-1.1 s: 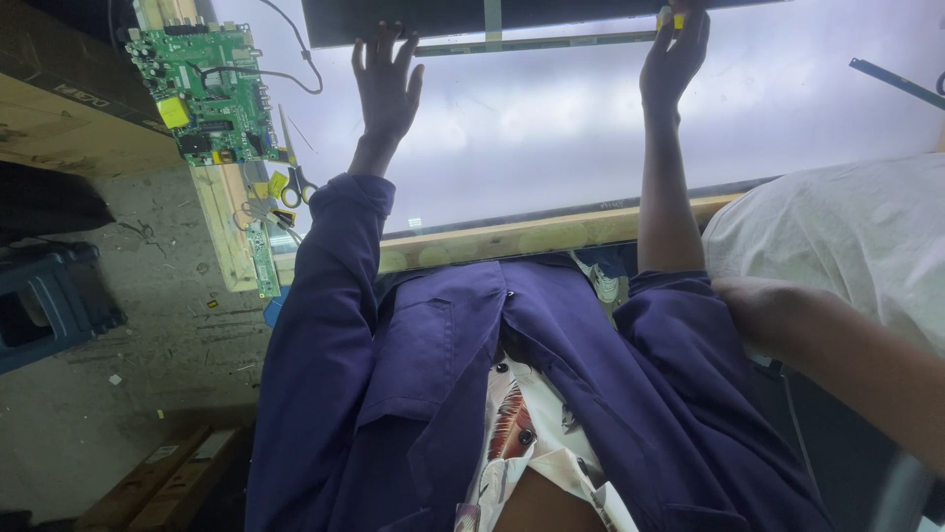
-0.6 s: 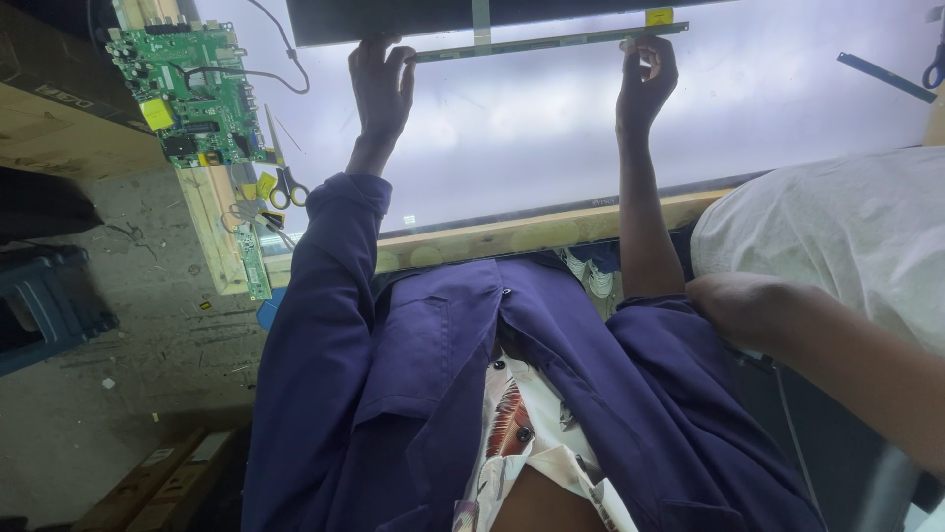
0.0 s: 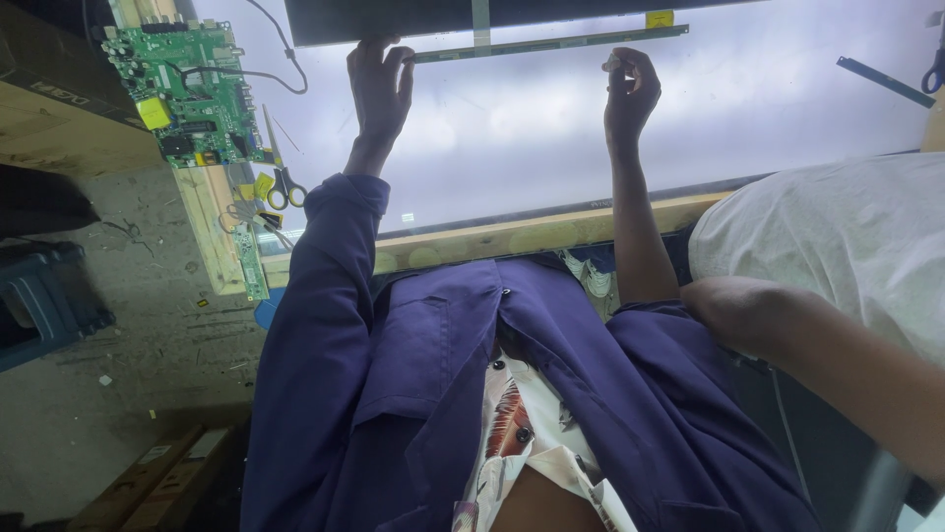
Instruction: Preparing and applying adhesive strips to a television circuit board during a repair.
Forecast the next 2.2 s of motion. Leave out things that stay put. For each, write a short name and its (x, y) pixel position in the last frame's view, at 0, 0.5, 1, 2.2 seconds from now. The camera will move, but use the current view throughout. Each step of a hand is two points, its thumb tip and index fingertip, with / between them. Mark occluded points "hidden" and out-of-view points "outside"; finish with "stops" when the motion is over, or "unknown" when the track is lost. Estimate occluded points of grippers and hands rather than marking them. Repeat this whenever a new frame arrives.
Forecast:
small whitish wad: (611, 64) (526, 82) hidden (603, 105)
right hand: (620, 62)/(611, 57) (535, 81)/(513, 58) (508, 86)/(483, 36) (601, 106)/(606, 85)

